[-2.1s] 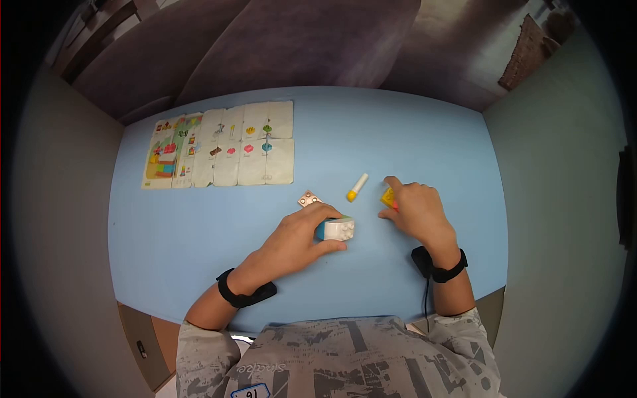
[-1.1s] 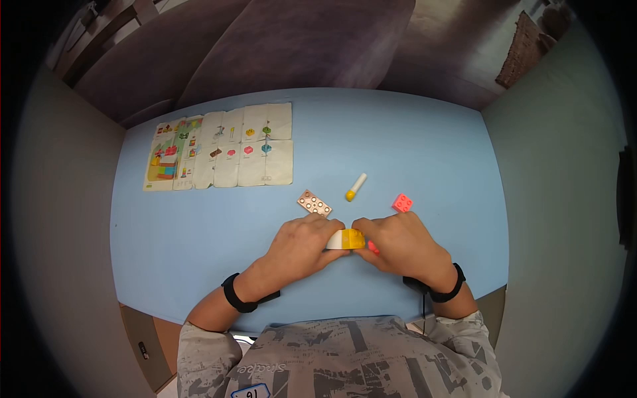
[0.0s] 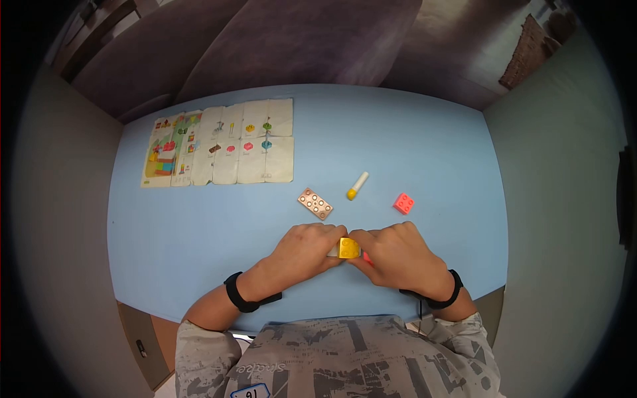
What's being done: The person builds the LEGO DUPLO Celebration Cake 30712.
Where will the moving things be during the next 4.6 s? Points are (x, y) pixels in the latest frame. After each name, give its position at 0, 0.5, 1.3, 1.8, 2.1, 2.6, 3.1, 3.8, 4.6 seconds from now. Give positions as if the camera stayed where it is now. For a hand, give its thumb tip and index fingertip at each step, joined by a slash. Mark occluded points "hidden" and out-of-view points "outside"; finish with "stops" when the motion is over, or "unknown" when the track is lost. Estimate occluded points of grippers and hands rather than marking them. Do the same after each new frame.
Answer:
yellow square brick: (349, 248) (357, 248) (344, 247) (344, 242) (341, 241) (344, 240) (341, 235) (341, 235) (345, 243)
pink flower piece: (366, 257) hidden hidden hidden hidden (355, 240) (347, 248) (349, 242) (352, 233)
left hand: (345, 255)/(339, 240) (344, 254)/(341, 239) (331, 260)/(330, 238) (338, 251)/(339, 230) stops
right hand: (354, 261)/(366, 249) (363, 255)/(370, 246) (349, 257)/(357, 241) (361, 250)/(358, 239) (357, 252)/(353, 240) (351, 256)/(350, 224) (346, 260)/(344, 245) (350, 253)/(352, 241) (350, 241)/(354, 230)

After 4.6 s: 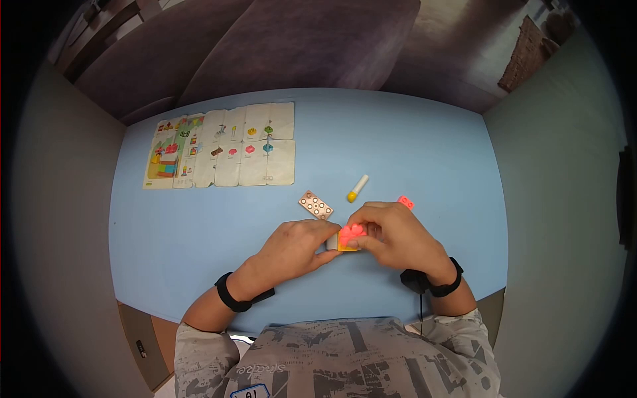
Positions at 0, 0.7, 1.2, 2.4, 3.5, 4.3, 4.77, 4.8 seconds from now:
yellow square brick: (344, 244) (363, 207) (370, 211) (370, 211) (368, 220) stops
white rounded brick: (332, 241) (354, 216) stops
brown rounded plate: (316, 206) (316, 206) (325, 216) (340, 214) (354, 232) stops
pink flower piece: (351, 235) (372, 216) (376, 217) (398, 209) hidden hidden hidden hidden
left hand: (338, 254)/(336, 232) (360, 232)/(352, 200) (328, 233)/(331, 192) (342, 230)/(342, 193) (350, 235)/(348, 213) stops
right hand: (350, 242)/(353, 232) (368, 227)/(371, 210) (370, 231)/(375, 211) (391, 215)/(384, 197) (358, 238)/(367, 212) (354, 237)/(362, 203) stops

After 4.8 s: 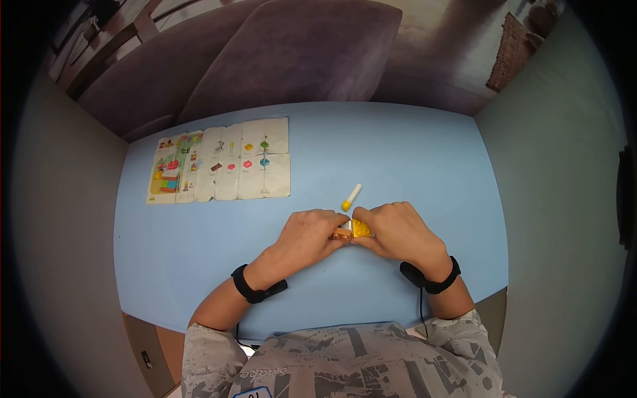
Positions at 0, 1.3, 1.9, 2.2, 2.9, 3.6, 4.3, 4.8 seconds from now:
yellow square brick: (361, 228) (359, 228) (360, 226) (360, 223) (360, 207) (366, 213) (370, 210) (370, 207)
white rounded brick: (347, 226) (346, 227) (346, 225) (347, 223) (352, 218) (346, 216) (350, 216) (349, 207)
blue, green and brown brick base: hidden hidden hidden hidden (353, 233) (336, 223) (332, 225) (332, 215)
brown rounded plate: (341, 234) (342, 233) (340, 233) (338, 234) (325, 212) (316, 217) (298, 221) (304, 220)
left hand: (345, 241)/(342, 223) (345, 240)/(340, 225) (350, 241)/(342, 223) (346, 238)/(343, 226) (348, 226)/(343, 205) (345, 235)/(340, 211) (341, 239)/(336, 214) (348, 238)/(337, 202)
right hand: (352, 242)/(358, 213) (352, 241)/(357, 216) (351, 240)/(359, 220) (352, 237)/(363, 220) (355, 211)/(363, 207) (347, 231)/(362, 215) (348, 226)/(361, 215) (346, 223)/(363, 209)

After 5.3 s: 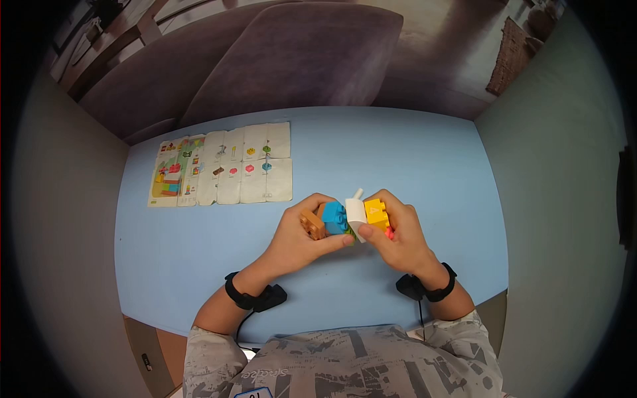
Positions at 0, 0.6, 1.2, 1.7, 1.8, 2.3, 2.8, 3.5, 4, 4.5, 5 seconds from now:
yellow square brick: (376, 213) (370, 217) (368, 217) (371, 223) (365, 233) (359, 236) stops
white rounded brick: (355, 215) (348, 218) (347, 218) (348, 223) (341, 234) (338, 237) (341, 238) (340, 240) (342, 240) (342, 233) (346, 240)
blue, green and brown brick base: (335, 220) (354, 246) (350, 248) (347, 256) (347, 256) (347, 256) (347, 256) (347, 256) (347, 256) (347, 256) (338, 251)
brown rounded plate: (313, 225) (343, 247) (337, 246) (322, 226) (324, 235) (322, 239) (327, 238) (328, 240) (330, 240) (330, 233) (339, 243)
pink flower piece: (389, 234) (384, 233) (384, 232) (387, 235) (384, 242) (377, 244) (381, 244) (382, 247) (381, 249) (379, 246) hidden
left hand: (351, 243)/(340, 213) (357, 257)/(343, 250) (344, 260)/(341, 232) (336, 247)/(322, 220) (340, 251)/(330, 221) (340, 251)/(345, 229) (337, 259)/(341, 230) (341, 261)/(347, 231) (340, 260)/(346, 227) (343, 253)/(342, 215) (343, 260)/(343, 232)
right hand: (352, 229)/(366, 215) (347, 236)/(360, 218) (346, 235)/(360, 216) (348, 243)/(359, 214) (346, 252)/(352, 218) (346, 252)/(352, 223) (351, 253)/(354, 225) (347, 256)/(351, 226) (349, 257)/(358, 226) (348, 250)/(359, 221) (352, 254)/(364, 230)

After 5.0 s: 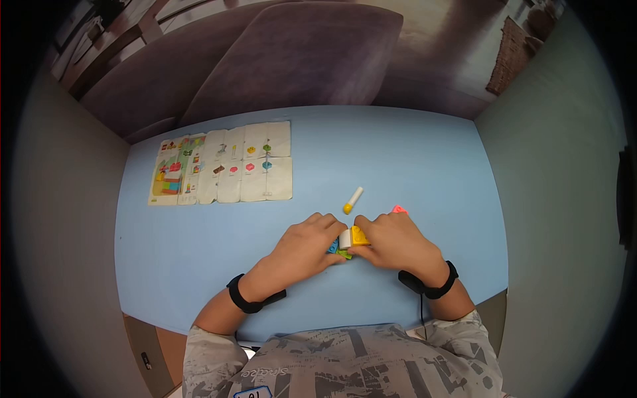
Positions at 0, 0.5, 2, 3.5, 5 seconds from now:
yellow square brick: (360, 236) (357, 240) (355, 243) (357, 244) (379, 219)
white rounded brick: (345, 239) (342, 243) (341, 244) (342, 245) (361, 221)
blue, green and brown brick base: (337, 249) (332, 247) (331, 248) (332, 249) (333, 225)
brown rounded plate: (338, 241) hidden hidden hidden (349, 222)
left hand: (343, 258)/(343, 231) (337, 254)/(332, 237) (333, 255)/(331, 238) (334, 256)/(329, 241) (341, 235)/(339, 197)

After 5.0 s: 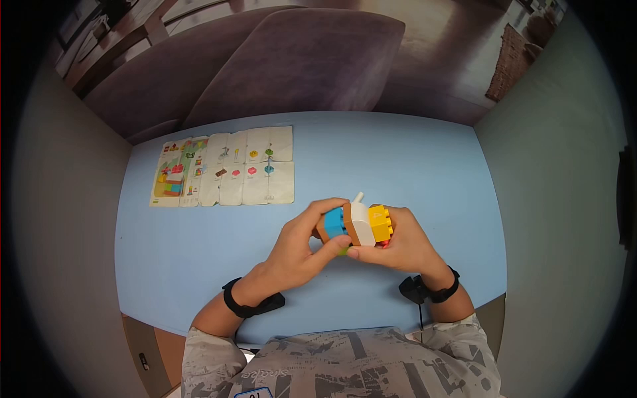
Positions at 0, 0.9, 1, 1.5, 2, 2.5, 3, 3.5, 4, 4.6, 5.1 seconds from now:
yellow square brick: (379, 223) (372, 236) (371, 236) (369, 234) (371, 229) (375, 236) (369, 233) (370, 231) (365, 240) (363, 244) (338, 244)
white rounded brick: (362, 225) (355, 233) (354, 233) (351, 230) (354, 229) (358, 236) (353, 232) (354, 233) (349, 239) (343, 243) (348, 245)
blue, green and brown brick base: (335, 228) (327, 233) (325, 235) (323, 231) (326, 232) (330, 237) (324, 232) (325, 232) (325, 234) (329, 246) hidden
brown rounded plate: (350, 226) (344, 232) (342, 230) (339, 228) (343, 228) (348, 233) (341, 228) (342, 229) (339, 233) hidden hidden
pink flower piece: (384, 244) (370, 254) (368, 256) (378, 253) (384, 246) (386, 245) (378, 255) (383, 246) (375, 254) (382, 248) hidden
left hand: (343, 239)/(341, 202) (341, 242)/(336, 207) (343, 242)/(334, 206) (343, 240)/(335, 204) (348, 242)/(337, 202) (351, 248)/(344, 209) (344, 240)/(336, 201) (344, 239)/(336, 202) (338, 239)/(335, 207) (346, 259)/(343, 233) (334, 256)/(330, 237)
right hand: (349, 255)/(356, 232) (333, 264)/(338, 240) (334, 265)/(339, 240) (340, 255)/(343, 242) (347, 241)/(359, 229) (350, 244)/(363, 229) (362, 236)/(358, 225) (351, 243)/(357, 226) (343, 252)/(353, 230) (347, 261)/(364, 233) (359, 249)/(375, 222)

